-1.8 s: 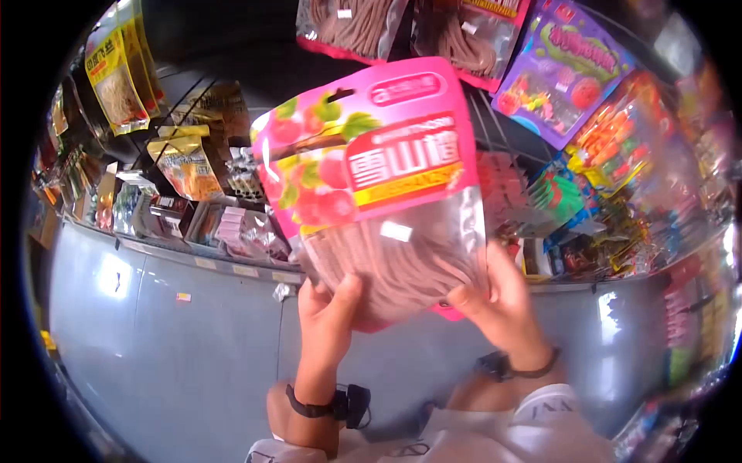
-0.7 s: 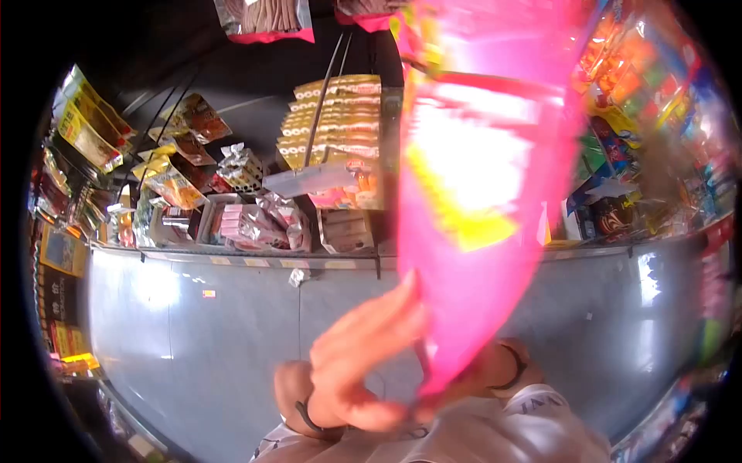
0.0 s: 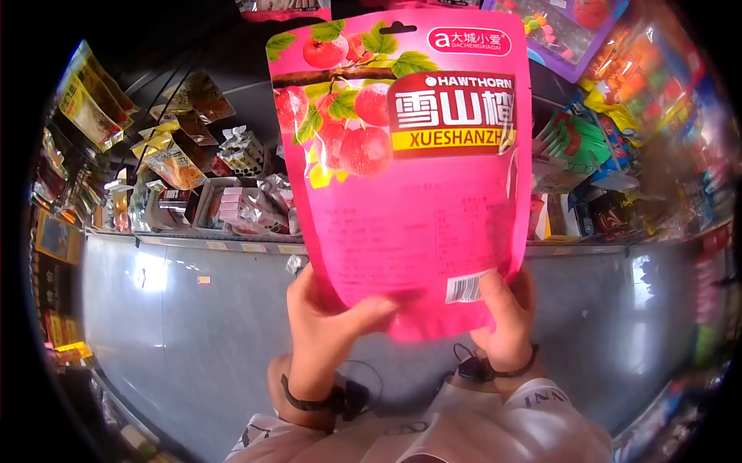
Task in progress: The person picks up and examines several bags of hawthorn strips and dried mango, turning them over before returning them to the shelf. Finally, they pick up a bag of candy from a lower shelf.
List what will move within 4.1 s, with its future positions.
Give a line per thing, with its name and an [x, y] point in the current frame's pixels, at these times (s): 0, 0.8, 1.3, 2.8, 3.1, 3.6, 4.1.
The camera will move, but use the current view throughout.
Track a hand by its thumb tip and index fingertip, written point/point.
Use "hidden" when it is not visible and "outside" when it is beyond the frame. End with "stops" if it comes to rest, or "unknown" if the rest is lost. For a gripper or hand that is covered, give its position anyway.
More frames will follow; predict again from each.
pink bag of hawthorn strips: [403, 174] [404, 168] [409, 172] [327, 121] [353, 132] outside outside
left hand: [392, 298]/[368, 254] [395, 287]/[376, 257] [402, 292]/[378, 252] [312, 264]/[306, 232] [311, 262]/[305, 230] [278, 249]/[265, 218] [248, 252]/[248, 230]
right hand: [481, 279]/[478, 236] [479, 256]/[473, 231] [484, 258]/[477, 236] [434, 294]/[473, 238] [428, 284]/[471, 182] [479, 89]/[492, 40] outside

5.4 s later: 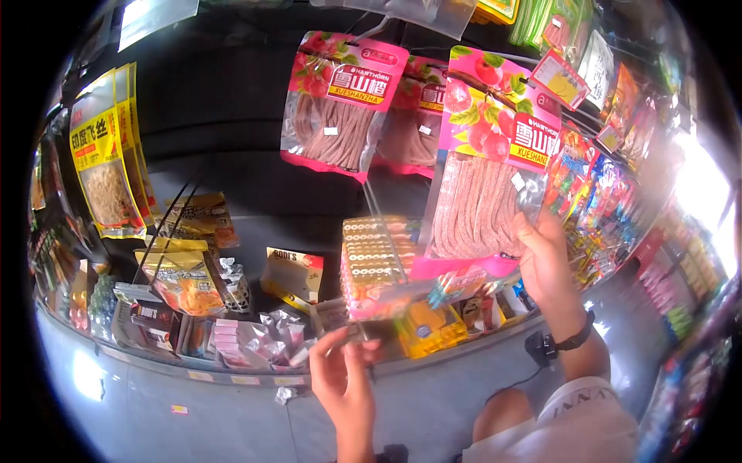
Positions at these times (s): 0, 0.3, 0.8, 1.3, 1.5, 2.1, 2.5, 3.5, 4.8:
pink bag of hawthorn strips: [487, 164] [487, 164] [464, 138] [452, 126] [452, 130] [437, 126] [432, 120] stops
pink bag of hawthorn strips: [342, 104] [342, 104] [342, 104] [342, 104] [342, 104] [342, 104] [342, 104] [337, 102] [396, 144]
left hand: [351, 346]/[344, 332] [350, 345]/[346, 332] [352, 349]/[346, 336] [432, 367]/[422, 360] [464, 374]/[461, 366] [520, 391]/[516, 362] [521, 393]/[522, 369] [356, 349]/[360, 339] [302, 355]/[315, 352]
right hand: [518, 216]/[514, 198] [517, 214]/[511, 196] [477, 182]/[472, 168] [473, 155]/[469, 149] [474, 154]/[471, 148] [459, 151]/[456, 146] [455, 134]/[450, 144] [343, 128]/[344, 130] [476, 166]/[440, 163]

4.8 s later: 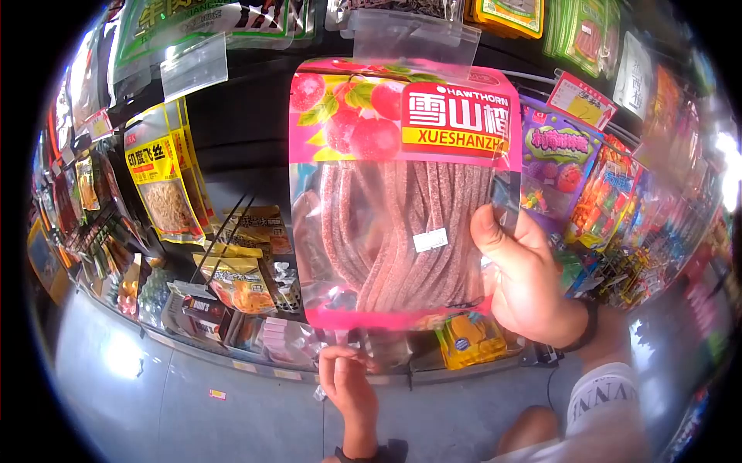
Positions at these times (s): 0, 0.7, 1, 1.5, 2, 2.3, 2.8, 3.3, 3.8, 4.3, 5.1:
pink bag of hawthorn strips: [403, 191] [436, 297] [471, 312] [493, 316] [493, 317] [493, 317] [490, 320] [488, 316] [526, 299] [517, 304] [495, 312]
left hand: [335, 355]/[347, 354] [326, 378]/[362, 338] [472, 389]/[440, 357] [492, 376]/[464, 352] [494, 370]/[459, 350] [496, 369]/[460, 350] [492, 372]/[454, 351] [496, 375]/[463, 352] [528, 401]/[512, 348] [485, 369]/[475, 347] [482, 362]/[472, 353]
right hand: [479, 207]/[449, 203] [493, 342]/[483, 321] [510, 353]/[505, 334] [520, 353]/[520, 324] [515, 350]/[520, 320] [516, 350]/[520, 320] [515, 351]/[520, 320] [520, 352]/[531, 316] [543, 405]/[516, 337] [550, 364]/[526, 339] [516, 355]/[514, 340]

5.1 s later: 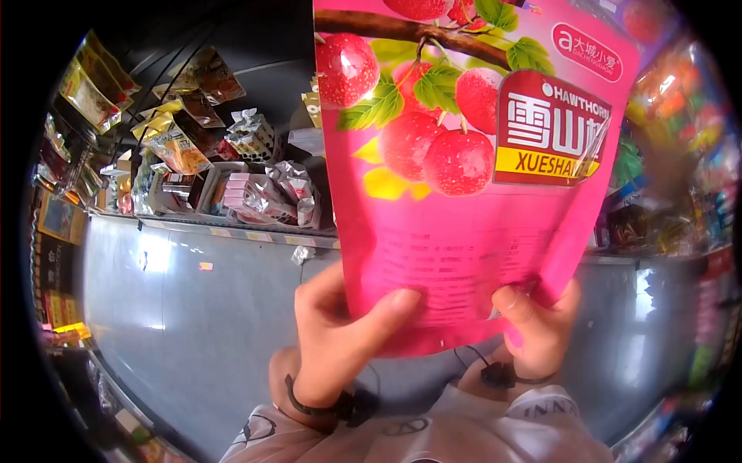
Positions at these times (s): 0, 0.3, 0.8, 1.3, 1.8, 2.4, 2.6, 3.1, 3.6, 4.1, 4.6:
pink bag of hawthorn strips: [464, 179] [457, 187] [447, 198] [447, 201] [451, 200] [454, 197] [575, 165] [374, 158] [451, 167] [468, 168] outside
left hand: [414, 293]/[402, 260] [426, 300]/[415, 276] [416, 298]/[407, 277] [421, 303]/[411, 279] [425, 304]/[412, 281] [432, 311]/[411, 276] [437, 326]/[403, 280] [473, 428]/[440, 279] [414, 353]/[410, 289] [420, 306]/[399, 263] [336, 259]/[305, 206]
right hand: [501, 294]/[508, 255] [497, 295]/[504, 258] [494, 296]/[500, 259] [496, 301]/[501, 261] [497, 298]/[504, 258] [495, 310]/[504, 274] [548, 314]/[560, 291] [457, 407]/[464, 331] [514, 319]/[526, 274] [483, 308]/[504, 290] [641, 138]/[649, 91]

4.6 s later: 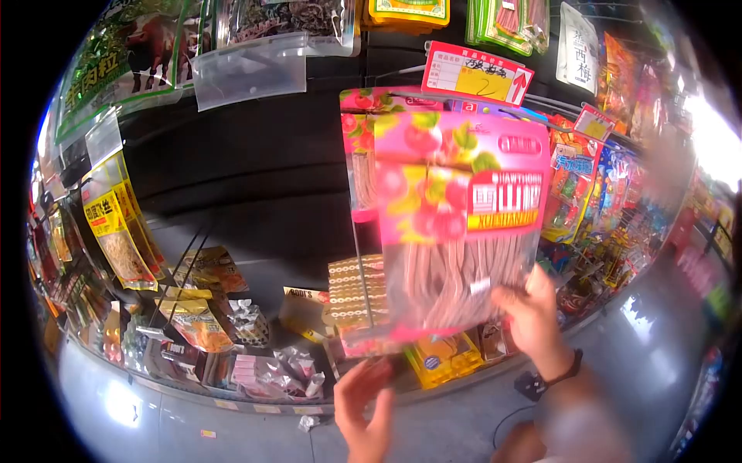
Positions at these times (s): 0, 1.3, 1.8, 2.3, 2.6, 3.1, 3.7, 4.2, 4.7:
pink bag of hawthorn strips: [458, 220] [425, 187] [402, 165] [403, 167] [399, 204] hidden hidden hidden hidden
green and yellow bag of dried mango: [442, 357] [442, 357] [442, 357] [442, 357] [442, 357] [442, 357] [442, 357] [439, 352] [425, 388]
left hand: [387, 385]/[363, 365] [358, 385]/[354, 373] [353, 387]/[351, 375] [366, 385]/[363, 374] [362, 379]/[361, 371] [395, 379]/[394, 374] [426, 381]/[410, 369] [428, 379]/[419, 370] [417, 397]/[412, 390]
right hand: [494, 290]/[499, 262] [463, 236]/[452, 226] [430, 196]/[424, 190] [431, 182]/[426, 187] [422, 187]/[415, 189] [566, 300]/[565, 277] [467, 345]/[474, 336] [461, 353]/[468, 350] [456, 399]/[449, 382]

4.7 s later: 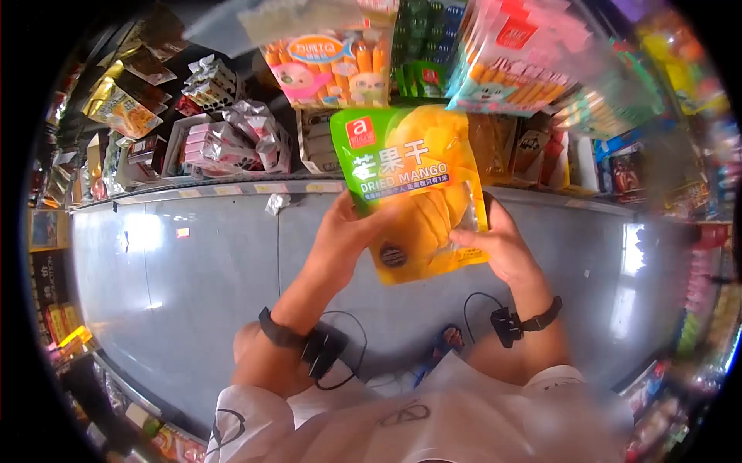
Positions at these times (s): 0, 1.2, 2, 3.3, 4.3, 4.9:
green and yellow bag of dried mango: [412, 191] [403, 192] [430, 198] [416, 202] [423, 272] hidden
left hand: [394, 204]/[391, 187] [387, 229]/[383, 213] [407, 251]/[392, 203] [352, 222]/[370, 220] [441, 337]/[445, 306] unknown
right hand: [456, 230]/[457, 193] [434, 217]/[434, 202] [487, 245]/[436, 221] [475, 240]/[443, 212] [502, 285]/[480, 262] unknown

